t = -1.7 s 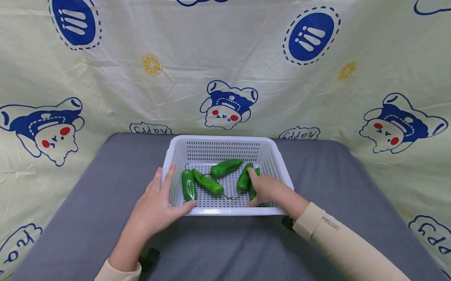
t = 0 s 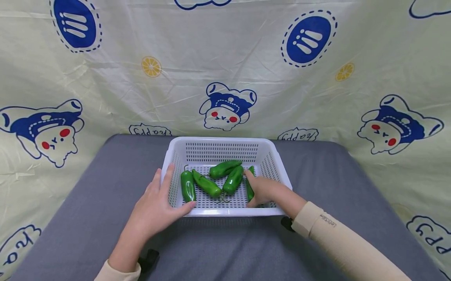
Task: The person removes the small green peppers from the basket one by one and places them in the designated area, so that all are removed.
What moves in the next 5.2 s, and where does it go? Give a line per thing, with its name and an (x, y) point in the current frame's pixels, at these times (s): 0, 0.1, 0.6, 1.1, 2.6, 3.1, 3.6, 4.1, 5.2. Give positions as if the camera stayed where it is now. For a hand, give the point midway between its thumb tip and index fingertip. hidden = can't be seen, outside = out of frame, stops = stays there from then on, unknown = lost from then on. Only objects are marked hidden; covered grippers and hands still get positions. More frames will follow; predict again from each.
small green pepper: (250, 185) (250, 182) (250, 174) (266, 163) (313, 184) stops
right hand: (251, 188) (251, 186) (250, 176) (265, 163) (311, 184) (310, 162) (279, 142) (246, 146) (238, 173)

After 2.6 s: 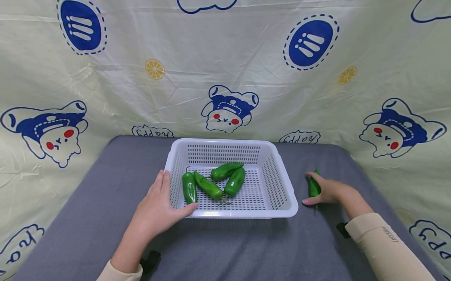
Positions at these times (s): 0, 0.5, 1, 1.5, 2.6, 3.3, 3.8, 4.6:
right hand: (313, 186) (311, 164) (281, 144) (247, 148) (239, 175) (238, 180) (233, 182) (233, 169)

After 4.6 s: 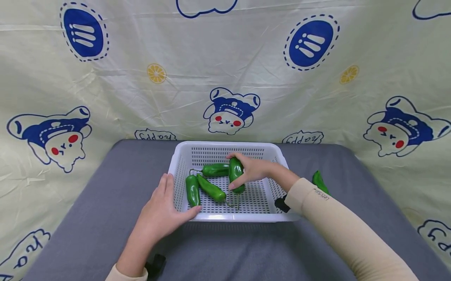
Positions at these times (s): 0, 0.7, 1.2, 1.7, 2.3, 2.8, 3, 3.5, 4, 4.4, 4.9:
small green pepper: (237, 175) (273, 166) (307, 171) (331, 186) (339, 193) (341, 201) (361, 201) stops
right hand: (236, 171) (266, 159) (302, 162) (325, 177) (333, 183) (336, 187) (335, 180) (300, 149) (260, 143) (239, 152) (219, 180)

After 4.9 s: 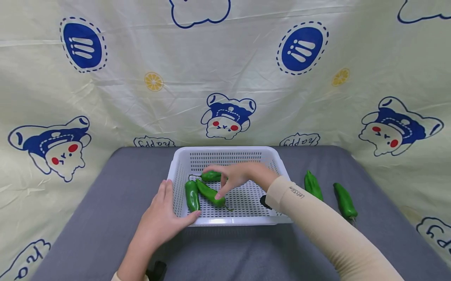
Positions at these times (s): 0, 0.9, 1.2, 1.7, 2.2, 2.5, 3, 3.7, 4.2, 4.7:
small light green pepper: (211, 194) (209, 196) (209, 195) (210, 195) (211, 195) (212, 194) (218, 185) (236, 166) (268, 160) (304, 163)
right hand: (217, 184) (213, 204) (213, 203) (213, 201) (212, 197) (213, 195) (219, 185) (239, 165) (270, 158) (305, 160)

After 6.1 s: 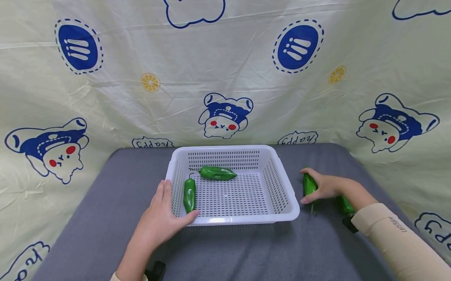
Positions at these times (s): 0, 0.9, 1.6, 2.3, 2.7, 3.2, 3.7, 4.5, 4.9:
small light green pepper: (309, 187) (296, 186) stops
right hand: (307, 184) (293, 151) (241, 152) (206, 172) (199, 182) (193, 192) (195, 196) (198, 200) (198, 203)

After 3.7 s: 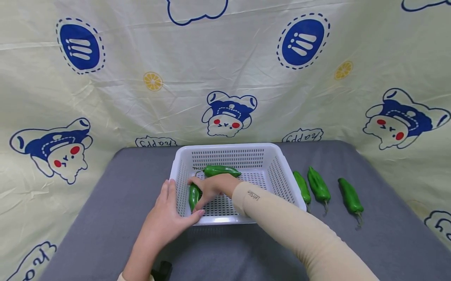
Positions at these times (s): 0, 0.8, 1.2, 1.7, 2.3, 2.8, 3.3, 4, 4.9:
small green pepper: (195, 197) (198, 198) (199, 198) (201, 199) (209, 187) (239, 169) (290, 164) (314, 179) (312, 193)
right hand: (199, 196) (202, 199) (202, 203) (204, 202) (209, 187) (236, 166) (289, 160) (311, 174) (307, 165)

